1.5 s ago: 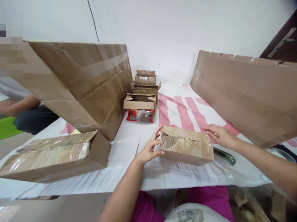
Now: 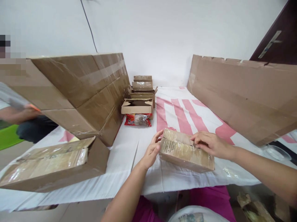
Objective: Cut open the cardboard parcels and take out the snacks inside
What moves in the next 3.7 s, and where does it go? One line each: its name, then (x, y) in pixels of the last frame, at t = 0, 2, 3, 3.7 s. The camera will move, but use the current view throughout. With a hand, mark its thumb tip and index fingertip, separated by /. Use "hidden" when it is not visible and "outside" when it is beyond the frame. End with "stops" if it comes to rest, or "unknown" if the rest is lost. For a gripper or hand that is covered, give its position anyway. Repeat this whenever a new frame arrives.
small taped cardboard parcel: (187, 151) (182, 148) (183, 148) (180, 147)
left hand: (161, 147)/(168, 149) (171, 144)/(168, 136) stops
right hand: (198, 144)/(198, 147) (231, 172)/(224, 160) (210, 159)/(209, 160) (265, 178)/(267, 176)

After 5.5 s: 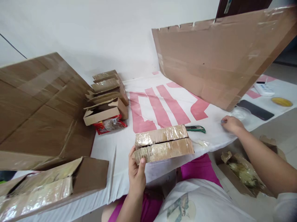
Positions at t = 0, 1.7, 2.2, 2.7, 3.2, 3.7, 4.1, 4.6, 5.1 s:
small taped cardboard parcel: (162, 144) (164, 142) (165, 144) (168, 151) (169, 145) (172, 148) (151, 135) (137, 122) (142, 129)
purple soft packet: hidden hidden hidden (162, 150) (166, 143) (164, 145) (176, 119) (165, 118) (127, 94)
left hand: (142, 158)/(137, 148) outside (144, 158)/(143, 152) (146, 174)/(154, 175) (147, 177)/(155, 173) (150, 170)/(152, 163) (131, 154)/(132, 150) (119, 128)/(112, 122) (119, 107)/(98, 93)
right hand: (219, 121)/(221, 122) (172, 172)/(165, 174) (185, 143)/(183, 132) (175, 162)/(167, 151) (168, 141)/(165, 133) (164, 139)/(167, 143) (186, 117)/(186, 116) (178, 114)/(175, 115) (131, 93)/(134, 89)

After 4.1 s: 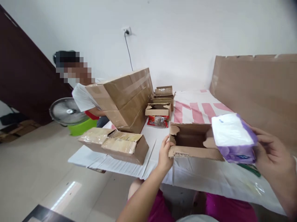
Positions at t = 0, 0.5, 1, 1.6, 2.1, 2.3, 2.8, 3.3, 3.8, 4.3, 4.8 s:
small taped cardboard parcel: (194, 143) (187, 126) (193, 134) (193, 134) (188, 126) (180, 129) (160, 125) (156, 109) stops
purple soft packet: (234, 138) (221, 134) (192, 103) (198, 108) (208, 152) (199, 155) (191, 155) (169, 141) (159, 134) (158, 123) (160, 118)
left hand: (173, 149)/(176, 147) (175, 125)/(171, 119) (190, 111)/(175, 97) (196, 113)/(187, 101) (188, 133)/(190, 129) (181, 132)/(182, 133) (156, 125)/(159, 121) (173, 153)/(173, 145) (163, 140)/(159, 136) (161, 130)/(157, 126) (163, 128)/(159, 123)
right hand: (251, 142)/(249, 140) (238, 135)/(235, 134) (197, 103)/(196, 101) (201, 108)/(197, 108) (216, 154)/(210, 144) (206, 157)/(202, 146) (197, 157)/(195, 148) (174, 147)/(174, 137) (171, 146)/(169, 140) (171, 147)/(168, 143) (171, 147)/(168, 144)

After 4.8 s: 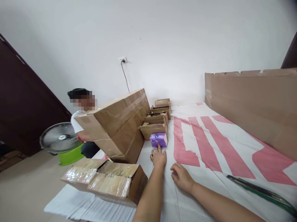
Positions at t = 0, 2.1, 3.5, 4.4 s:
green utility knife: (263, 193) (263, 193) (263, 193) (223, 162)
small taped cardboard parcel: (118, 183) (193, 186) (187, 178) (207, 188)
small taped cardboard parcel: (83, 174) (90, 176) (123, 192) (123, 192)
left hand: (164, 151)/(158, 145) (130, 171)/(121, 166) (169, 190)/(162, 175) (189, 201)/(179, 181)
right hand: (175, 176)/(171, 172) (202, 198)/(203, 179) (202, 200)/(204, 176) (228, 166)/(220, 152)

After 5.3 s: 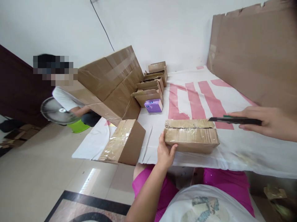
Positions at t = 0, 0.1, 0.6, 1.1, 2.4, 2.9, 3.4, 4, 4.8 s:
green utility knife: (237, 120) (240, 120) (230, 134) (229, 134) hidden hidden hidden hidden (249, 121)
left hand: (176, 145)/(164, 132) (177, 145)/(164, 132) (174, 143)/(176, 136) (172, 139)/(175, 137) (172, 140)/(174, 135) (172, 140)/(175, 135) (172, 141)/(176, 136) (174, 141)/(175, 135) (174, 139)/(173, 133)

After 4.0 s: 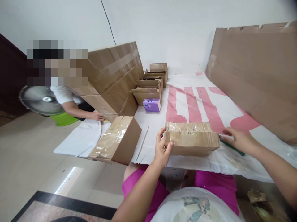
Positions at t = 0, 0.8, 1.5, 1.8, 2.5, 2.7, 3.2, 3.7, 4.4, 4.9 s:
green utility knife: hidden (243, 128) (204, 143) (201, 141) (200, 137) (218, 126) (183, 123) (204, 141) (206, 138) (204, 139)

